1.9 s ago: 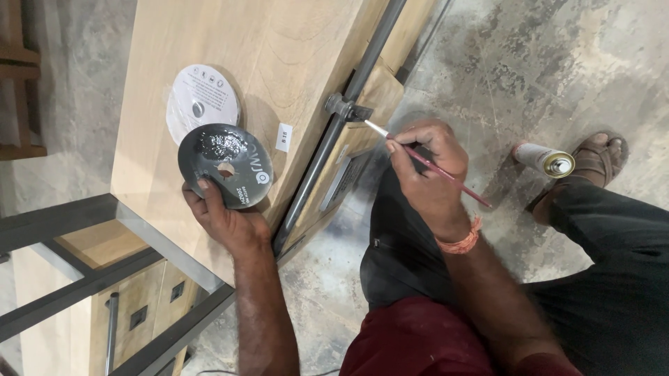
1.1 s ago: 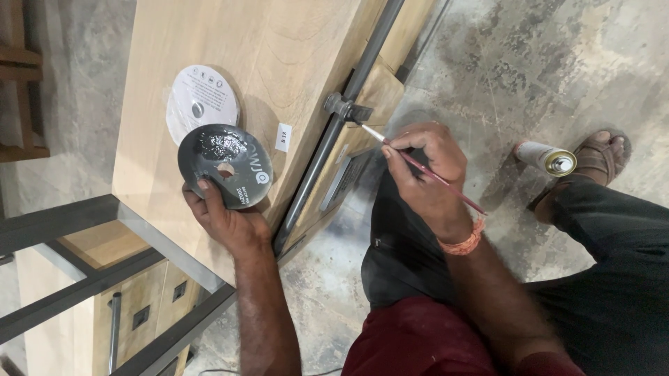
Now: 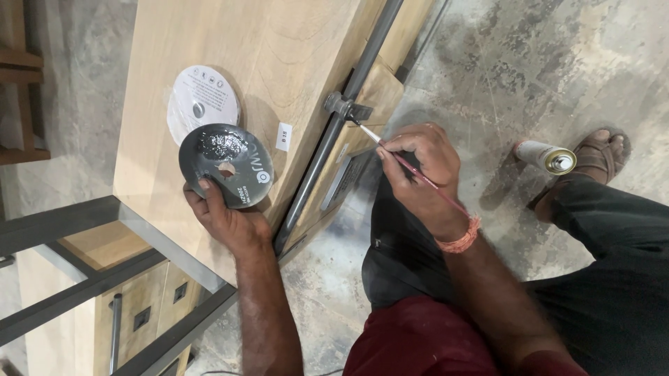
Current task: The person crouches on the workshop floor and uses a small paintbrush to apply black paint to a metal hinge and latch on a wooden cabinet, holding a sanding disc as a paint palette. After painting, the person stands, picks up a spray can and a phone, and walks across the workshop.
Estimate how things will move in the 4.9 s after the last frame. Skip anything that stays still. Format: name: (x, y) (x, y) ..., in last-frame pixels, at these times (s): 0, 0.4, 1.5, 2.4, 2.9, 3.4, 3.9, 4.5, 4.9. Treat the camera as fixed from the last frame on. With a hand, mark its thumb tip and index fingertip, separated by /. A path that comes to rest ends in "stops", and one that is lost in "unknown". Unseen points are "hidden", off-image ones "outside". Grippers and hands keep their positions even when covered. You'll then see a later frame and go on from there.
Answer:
thin red-handled paintbrush: (413, 169) (413, 171) (419, 172) (418, 166) (420, 162) (486, 110) (455, 96) (446, 100) (445, 104)
right hand: (379, 147)/(389, 147) (380, 147)/(392, 148) (383, 144)/(397, 144) (385, 142)/(398, 143) (387, 140)/(399, 139) (437, 99)/(454, 100) (409, 96)/(423, 98) (402, 102)/(417, 101) (395, 106)/(414, 105)

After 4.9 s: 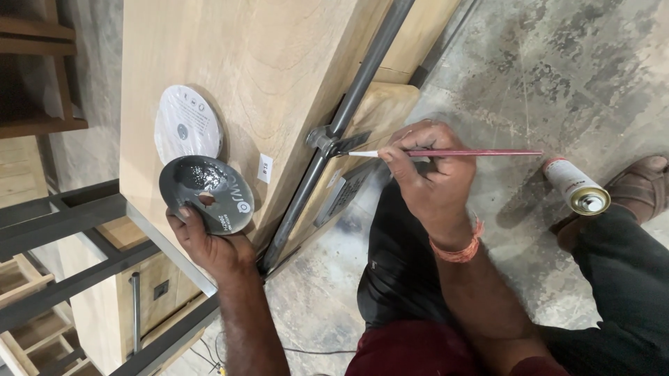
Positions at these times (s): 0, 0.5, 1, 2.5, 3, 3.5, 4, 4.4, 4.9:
thin red-handled paintbrush: (439, 153) (437, 159) (440, 152) (432, 158) (445, 162) (432, 170) (437, 165) (431, 173) (429, 169)
right hand: (382, 148)/(403, 150) (377, 154)/(397, 156) (384, 149)/(403, 149) (375, 150)/(398, 151) (385, 153)/(408, 152) (370, 163)/(395, 162) (377, 153)/(401, 155) (370, 163)/(395, 165) (372, 159)/(397, 160)

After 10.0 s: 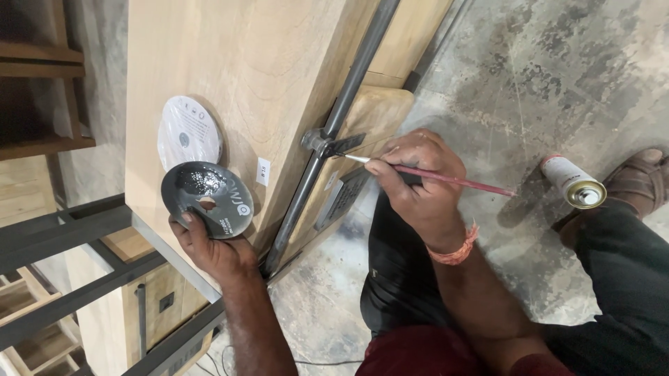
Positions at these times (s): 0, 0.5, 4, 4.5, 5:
thin red-handled paintbrush: (423, 173) (415, 173) outside outside hidden
white spray can: (572, 182) (572, 182) outside outside hidden
right hand: (365, 160)/(391, 160) (360, 161)/(385, 160) outside outside unknown

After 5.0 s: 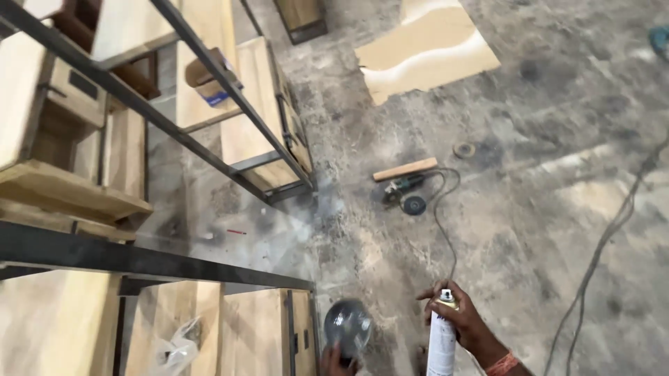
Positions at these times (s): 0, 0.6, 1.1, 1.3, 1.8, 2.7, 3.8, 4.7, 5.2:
thin red-handled paintbrush: (436, 292) (368, 130) (357, 37) (362, 1) outside outside outside outside outside
dark gray sanding disc: (347, 327) (316, 134) (340, 54) (342, 13) outside outside outside outside outside
white spray can: (442, 338) (354, 165) (351, 65) (354, 30) outside outside outside outside outside
left hand: (344, 351)/(344, 345) (308, 149)/(308, 147) (336, 73)/(336, 71) (327, 51)/(328, 50) (309, 4)/(310, 14) outside outside outside outside
right hand: (436, 302)/(439, 290) (361, 133)/(371, 123) (349, 48)/(360, 38) (350, 10)/(360, 5) outside outside outside outside outside

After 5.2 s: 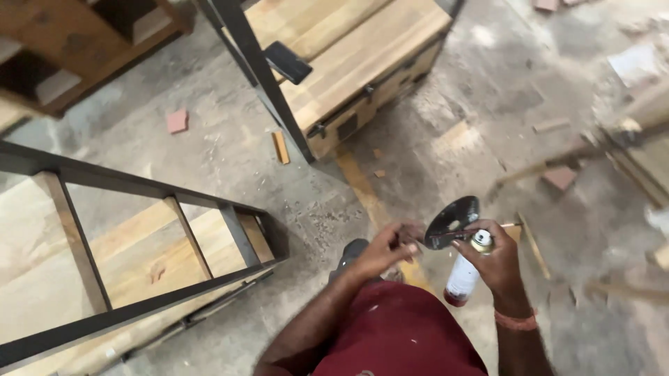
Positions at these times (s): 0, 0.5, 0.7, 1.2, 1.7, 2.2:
thin red-handled paintbrush: (470, 232) (513, 102) (521, 70) outside outside outside
dark gray sanding disc: (452, 222) (498, 96) (507, 61) outside outside outside
white spray can: (466, 272) (490, 140) (496, 105) (520, 18) outside outside
black smartphone: (286, 63) (286, 63) (286, 66) (306, 31) (308, 30) (314, 31)
left hand: (418, 246)/(421, 224) (287, 82)/(295, 95) (290, 79)/(291, 88) (313, 73)/(300, 59) (314, 75)/(310, 58) (320, 64)/(297, 53)
right hand: (456, 244)/(467, 229) (493, 112)/(505, 103) (502, 78)/(513, 70) outside outside outside

